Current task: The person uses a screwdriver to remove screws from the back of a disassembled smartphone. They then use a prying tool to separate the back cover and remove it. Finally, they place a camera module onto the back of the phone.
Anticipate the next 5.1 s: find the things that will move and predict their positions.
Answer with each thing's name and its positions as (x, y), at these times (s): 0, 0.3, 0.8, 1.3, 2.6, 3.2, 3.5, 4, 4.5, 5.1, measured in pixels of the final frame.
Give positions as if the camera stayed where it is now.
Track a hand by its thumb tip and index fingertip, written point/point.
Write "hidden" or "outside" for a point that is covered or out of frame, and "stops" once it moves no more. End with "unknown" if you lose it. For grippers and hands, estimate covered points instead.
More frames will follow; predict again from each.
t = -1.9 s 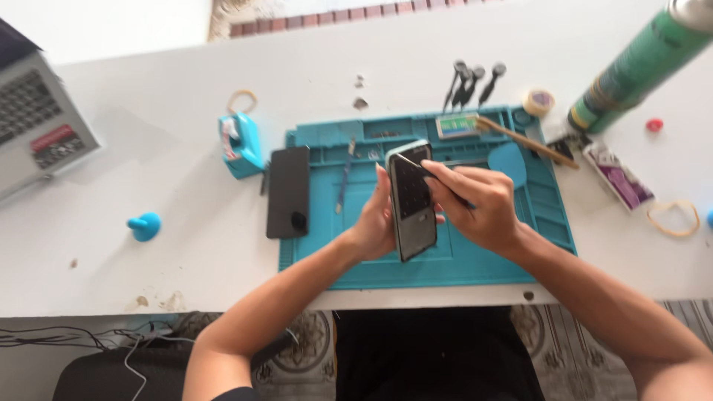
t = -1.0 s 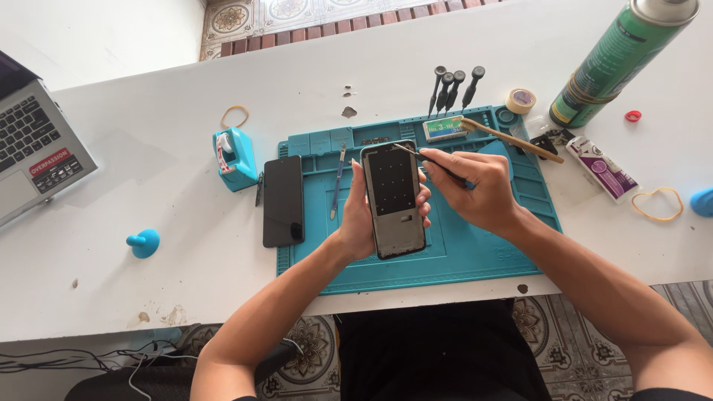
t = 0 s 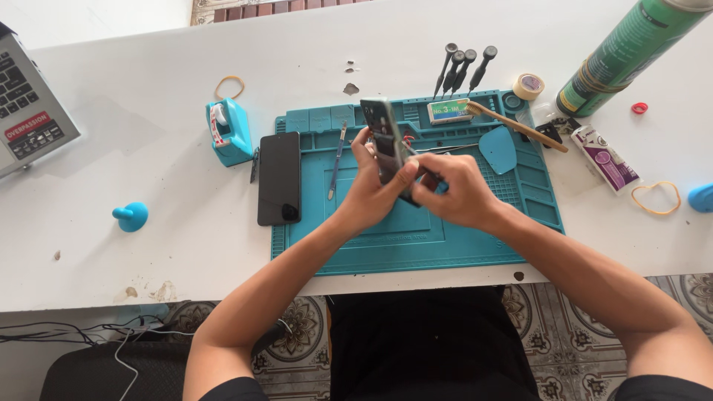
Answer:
disassembled smartphone: (389, 150) (396, 141) (374, 125) (337, 108) (361, 136) (366, 137) (384, 145) (378, 145) stops
black screwdriver with blue cap: (429, 174) (440, 166) (447, 152) (397, 201) hidden (393, 232) stops
wooden toothbrush: (518, 127) (518, 127) (518, 127) (518, 127) (518, 127) (511, 113) (519, 111) (520, 111) (518, 103) (529, 89)
left hand: (409, 166)/(375, 127) (392, 152)/(377, 130) (369, 136)/(361, 120) (323, 105)/(328, 105) (352, 115)/(368, 114) (352, 118)/(375, 113) (380, 125)/(389, 128) (375, 125)/(388, 130) stops
right hand: (413, 181)/(403, 168) (423, 164)/(416, 151) (427, 149)/(425, 138) (407, 233)/(411, 218) (378, 310)/(355, 249) (525, 112)/(549, 116) (534, 148)/(556, 130) (543, 140)/(552, 113) (535, 143)/(547, 117) (547, 101)/(548, 103)

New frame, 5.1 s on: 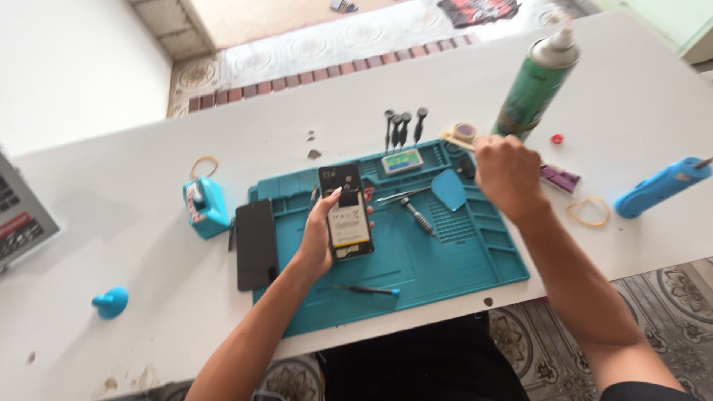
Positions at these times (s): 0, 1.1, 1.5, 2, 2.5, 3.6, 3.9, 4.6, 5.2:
disassembled smartphone: (346, 212) (354, 211) (369, 220) (354, 211) (364, 212) (357, 212) (371, 222) stops
wooden toothbrush: (466, 145) (434, 124) (381, 166) (408, 146) (396, 162) (380, 164) (391, 178) stops
transparent phone back cover: hidden (440, 195) (380, 214) (366, 203) (377, 203) (381, 214) (397, 228) (391, 234) (391, 238)
pale green camera lens module: hidden (449, 175) (394, 204) (425, 186) (410, 206) (419, 175) (414, 186) (396, 196) (396, 200)
small clear plastic packet: hidden (428, 173) (379, 195) hidden hidden (419, 194) stops
left hand: (336, 192)/(355, 193) (331, 193)/(364, 189) (381, 221)/(377, 202) (362, 205)/(359, 195) (370, 210)/(369, 197) (373, 218)/(365, 194) (390, 235)/(383, 205) (390, 237)/(383, 212) (393, 240)/(387, 215)
right hand: (483, 152)/(485, 153) (455, 149)/(451, 145) (399, 194)/(402, 188) (422, 168)/(423, 168) (408, 188)/(395, 190) (430, 167)/(425, 158) (422, 178)/(414, 170) (412, 191)/(403, 179) (413, 194)/(401, 185)

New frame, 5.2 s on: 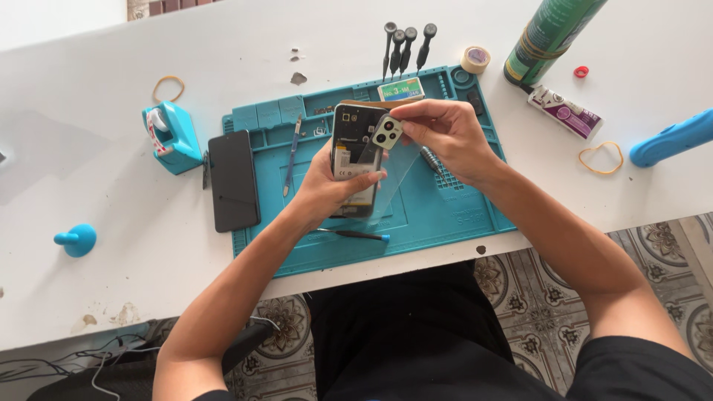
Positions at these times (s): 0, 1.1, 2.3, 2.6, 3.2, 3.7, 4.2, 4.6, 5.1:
disassembled smartphone: (356, 162) (358, 162) (374, 180) (372, 179) (361, 159) (345, 147) (336, 152) (348, 160) (350, 161)
transparent phone back cover: (379, 176) (382, 173) (381, 183) (381, 181) (367, 156) (348, 147) (389, 105) (390, 98) (404, 112)
pale green camera lens module: (387, 133) (392, 134) (392, 141) (395, 140) (361, 118) (327, 111) (318, 119) (340, 126) (343, 128)
left hand: (380, 178)/(375, 150) (378, 176)/(377, 148) (381, 180)/(391, 161) (382, 181)/(390, 161) (362, 157)/(368, 131) (316, 131)/(348, 123) (315, 122)/(343, 127) (339, 134)/(356, 138) (340, 135)/(357, 139)
right hand: (406, 127)/(393, 116) (401, 132)/(394, 114) (404, 134)/(396, 121) (406, 129)/(398, 118) (381, 169)/(387, 100) (370, 209)/(351, 161) (409, 126)/(398, 107) stops

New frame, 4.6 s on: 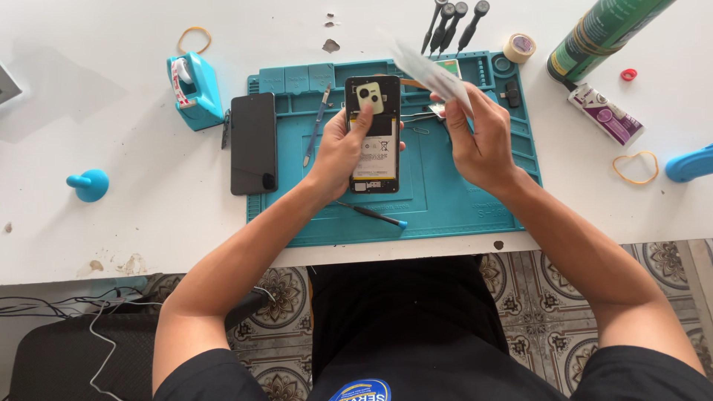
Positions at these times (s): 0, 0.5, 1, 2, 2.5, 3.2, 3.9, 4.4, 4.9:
disassembled smartphone: (373, 135) (375, 136) (376, 136) (384, 140) (395, 150) (389, 149) stops
transparent phone back cover: (429, 72) (442, 89) (462, 98) (455, 201) stops
pale green camera lens module: (370, 98) (373, 100) (377, 109) (382, 118) (391, 119) (384, 113) stops
left hand: (368, 106)/(384, 113) (369, 107)/(385, 113) (361, 105)/(388, 114) (361, 112)/(389, 122) (382, 125)/(400, 127) (374, 118)/(397, 129) (371, 113)/(395, 130) stops
right hand: (445, 101)/(436, 81) (443, 100)/(436, 81) (463, 101)/(472, 77) (408, 153)/(399, 101) (408, 157)/(403, 90) (408, 151)/(395, 112) (408, 160)/(393, 122) (405, 164)/(391, 130) (406, 162)/(392, 122)

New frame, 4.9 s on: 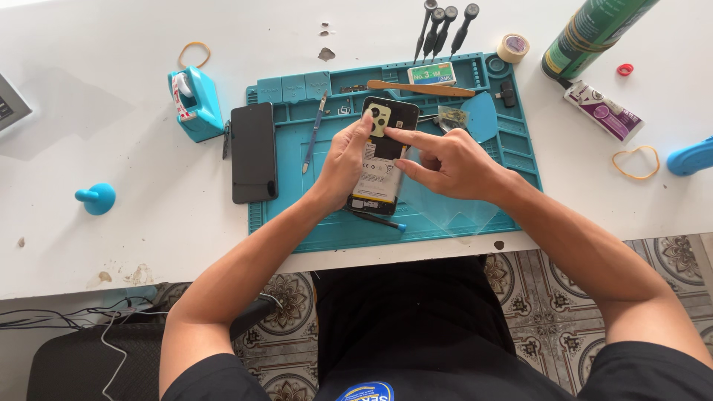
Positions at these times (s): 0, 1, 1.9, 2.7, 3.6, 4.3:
disassembled smartphone: (382, 156) (377, 152) (375, 141) (371, 139) (377, 135) (403, 108)
transparent phone back cover: (455, 205) (455, 205) (380, 129) (374, 139) (378, 136) (404, 109)
pale green camera lens module: (378, 119) (370, 113) (358, 107) (352, 107) (353, 104) (359, 115)
left hand: (366, 119)/(389, 133) (353, 107)/(388, 125) (342, 102)/(375, 112) (368, 120)/(373, 122) (365, 117)/(373, 118) (324, 97)/(371, 109)
right hand: (402, 166)/(387, 127) (409, 141)/(404, 133) (402, 180)/(412, 180) (402, 193)/(408, 188) (405, 152)/(405, 122) (460, 86)/(452, 100)

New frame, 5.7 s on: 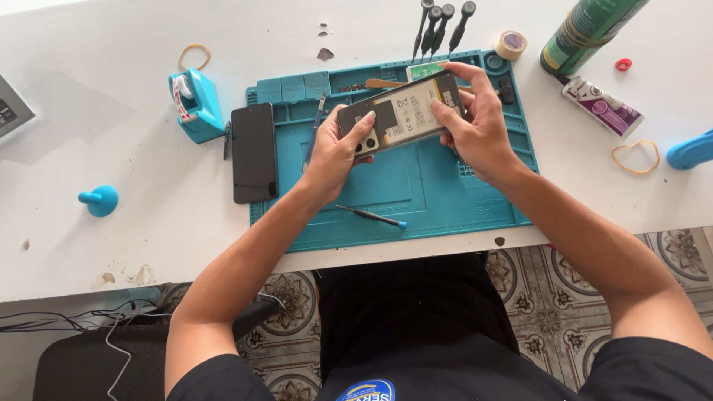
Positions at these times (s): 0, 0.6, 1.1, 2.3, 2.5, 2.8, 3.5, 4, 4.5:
pale green camera lens module: (365, 141) (367, 142) (373, 127) (369, 145) (379, 133) (378, 133) (374, 145) (372, 142) (374, 136)
left hand: (370, 117)/(365, 122) (370, 115)/(365, 121) (362, 110)/(373, 101) (363, 110)/(373, 116) (364, 111)/(377, 113) (361, 114)/(376, 114) (365, 117)/(371, 98) (367, 116)/(372, 101) (385, 137)/(375, 105)
right hand: (434, 104)/(444, 69) (435, 98)/(444, 69) (443, 88)/(454, 64) (438, 96)/(443, 75) (449, 89)/(447, 73) (445, 92)/(447, 74) (438, 94)/(446, 72) stops

